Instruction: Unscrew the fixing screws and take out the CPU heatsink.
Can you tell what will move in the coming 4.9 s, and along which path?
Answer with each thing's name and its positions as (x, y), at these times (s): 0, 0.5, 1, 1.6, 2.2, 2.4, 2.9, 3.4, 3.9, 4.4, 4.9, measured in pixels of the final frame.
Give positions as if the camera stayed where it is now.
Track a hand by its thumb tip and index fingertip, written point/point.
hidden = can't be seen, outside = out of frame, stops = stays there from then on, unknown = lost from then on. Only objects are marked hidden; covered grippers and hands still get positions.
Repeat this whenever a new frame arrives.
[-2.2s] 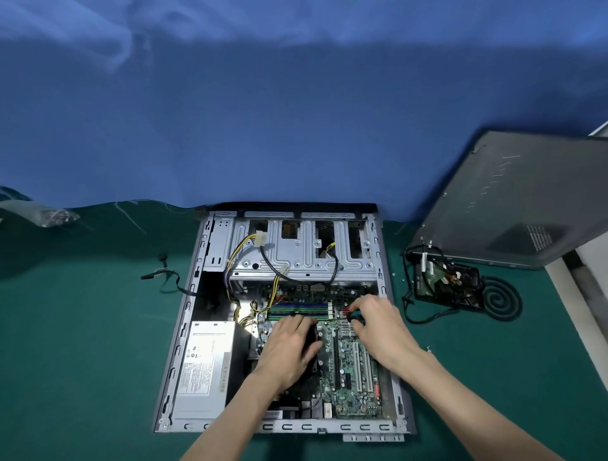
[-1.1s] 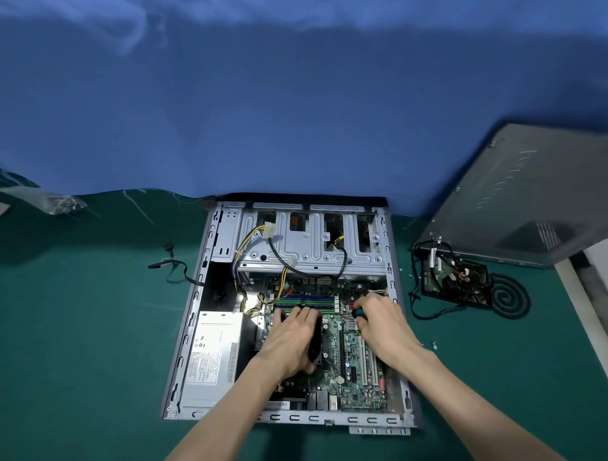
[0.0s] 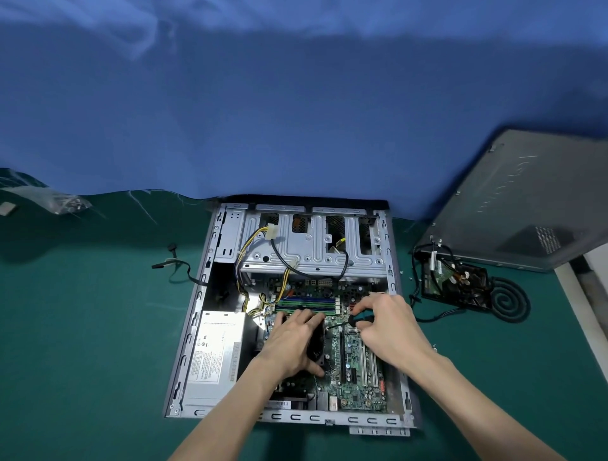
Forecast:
teal and black screwdriver: (355, 319) (344, 321) (337, 322) (339, 322) (339, 322) (340, 323) (341, 323) (345, 326) hidden hidden hidden
left hand: (324, 373)/(321, 307) (344, 338)/(333, 306) (338, 330)/(341, 323) (338, 327)/(339, 318) (344, 324)/(343, 317) (345, 326)/(348, 318) (346, 331)/(347, 321) (343, 331)/(345, 314) (331, 326)/(340, 327) (332, 324)/(341, 334) (351, 344)/(354, 332)
right hand: (361, 323)/(350, 315) (342, 321)/(355, 325) (346, 320)/(345, 322) (341, 320)/(343, 312) (334, 318)/(352, 312) (349, 317)/(340, 318) (339, 319)/(350, 314) (347, 328)/(359, 322) (325, 310)/(357, 336) (342, 336)/(332, 332) (352, 333)/(347, 331)

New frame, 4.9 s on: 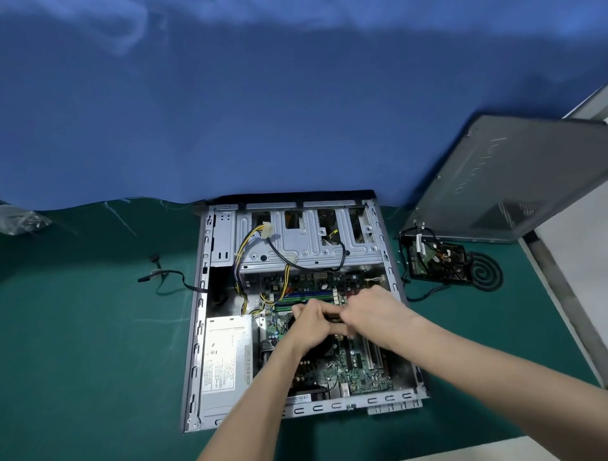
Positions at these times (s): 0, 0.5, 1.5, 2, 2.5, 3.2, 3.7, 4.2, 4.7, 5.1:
left hand: (358, 330)/(360, 318) (347, 319)/(357, 316) (341, 314)/(348, 321) (346, 314)/(352, 317) (334, 319)/(346, 327) (343, 317)/(350, 317) (335, 316)/(353, 324) (338, 316)/(352, 324) (348, 315)/(350, 310) (354, 318)/(357, 316)
right hand: (359, 319)/(353, 318) (352, 313)/(348, 306) (337, 317)/(367, 324) (355, 323)/(349, 318) (354, 318)/(336, 317) (347, 332)/(360, 325) (353, 318)/(333, 316) (357, 325)/(335, 318) (355, 308)/(350, 305) (346, 319)/(364, 318)

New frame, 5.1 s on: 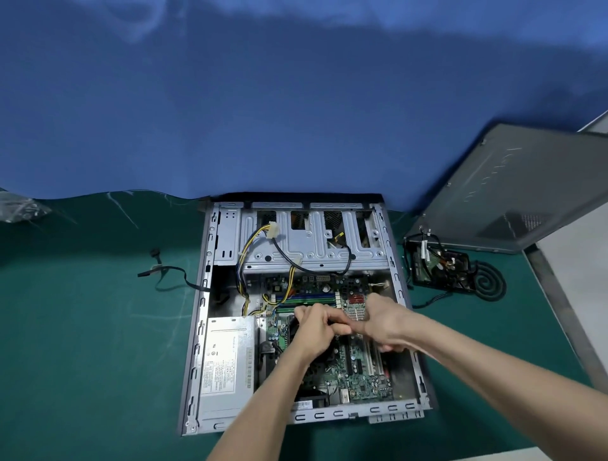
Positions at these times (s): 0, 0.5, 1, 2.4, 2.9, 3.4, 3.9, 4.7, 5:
left hand: (357, 324)/(361, 321) (353, 323)/(357, 321) (353, 324)/(356, 324) (336, 360)/(330, 302) (336, 359)/(329, 302) (334, 359)/(329, 303) (336, 359)/(330, 302) (340, 364)/(340, 367) (350, 355)/(352, 361)
right hand: (350, 324)/(368, 324) (349, 328)/(367, 324) (347, 326)/(367, 334) (360, 351)/(390, 361) (361, 351)/(387, 360) (357, 351)/(374, 359) (358, 353)/(386, 366) (352, 354)/(347, 346) (347, 349)/(363, 350)

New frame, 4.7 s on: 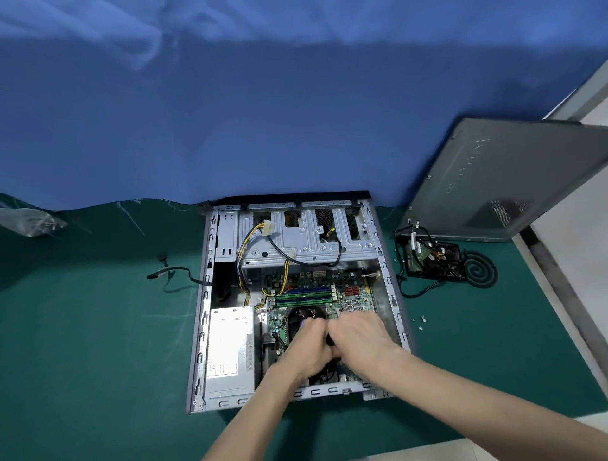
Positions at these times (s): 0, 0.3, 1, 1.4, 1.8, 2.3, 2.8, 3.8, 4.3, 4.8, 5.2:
teal and black screwdriver: hidden hidden (344, 337) (340, 339) (350, 338) (351, 337) (358, 334) (360, 339) (361, 343) (363, 347) hidden
left hand: (335, 348)/(334, 351) (343, 339)/(346, 345) (335, 343)/(344, 347) (354, 346)/(345, 347) (363, 348)/(365, 327) (361, 343)/(362, 319) (366, 336)/(363, 316) (364, 341)/(364, 329) (343, 342)/(359, 337) (346, 342)/(360, 339) (362, 341)/(359, 327)
right hand: (343, 336)/(339, 330) (339, 331)/(355, 332) (336, 338)/(358, 343) (363, 342)/(354, 340) (352, 333)/(363, 338) (352, 335)/(361, 332) (358, 334)/(373, 340) (352, 331)/(368, 339) (346, 332)/(367, 343) (356, 353)/(370, 352) (359, 338)/(356, 345)

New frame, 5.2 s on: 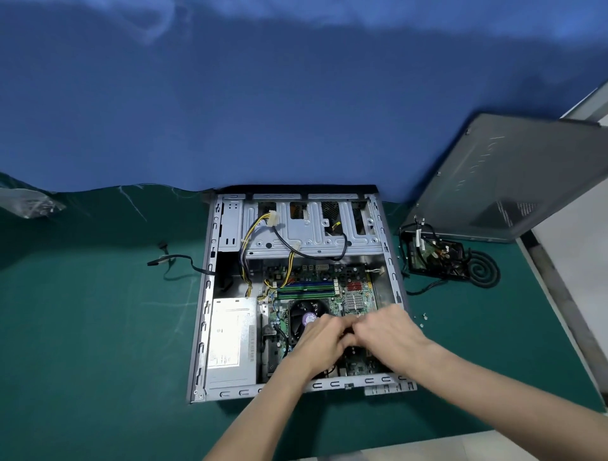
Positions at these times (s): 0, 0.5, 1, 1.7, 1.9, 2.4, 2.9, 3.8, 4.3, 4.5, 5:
teal and black screwdriver: hidden hidden hidden (378, 285) (379, 285) (347, 304) (305, 295) (276, 311) (280, 309) (282, 309) hidden
left hand: (366, 337)/(362, 323) (340, 335)/(352, 338) (354, 333)/(354, 326) (316, 348)/(311, 293) (320, 348)/(311, 290) (344, 298)/(353, 314) (304, 301)/(306, 314) (260, 313)/(262, 302) (254, 313)/(264, 304) (255, 312)/(264, 304) (256, 307)/(267, 301)
right hand: (362, 334)/(359, 340) (369, 341)/(367, 339) (366, 335)/(365, 335) (379, 289)/(380, 282) (379, 288)/(381, 281) (339, 310)/(340, 315) (320, 342)/(330, 294) (305, 292)/(299, 300) (319, 309)/(305, 289) (297, 310)/(307, 290) (292, 330)/(311, 286)

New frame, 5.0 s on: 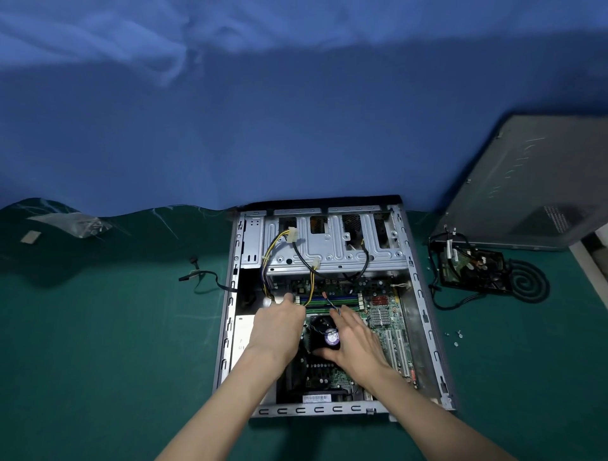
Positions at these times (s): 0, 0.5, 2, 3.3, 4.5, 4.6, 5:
left hand: (276, 325)/(288, 318) (281, 332)/(289, 332) (290, 315)/(293, 307) (297, 327)/(293, 323) (289, 328)/(288, 327) (290, 326)/(295, 316) (289, 314)/(279, 326)
right hand: (314, 347)/(333, 302) (313, 356)/(334, 301) (309, 330)/(305, 328) (311, 318)/(305, 308) (320, 336)/(298, 319) (315, 330)/(300, 328) (310, 330)/(297, 318)

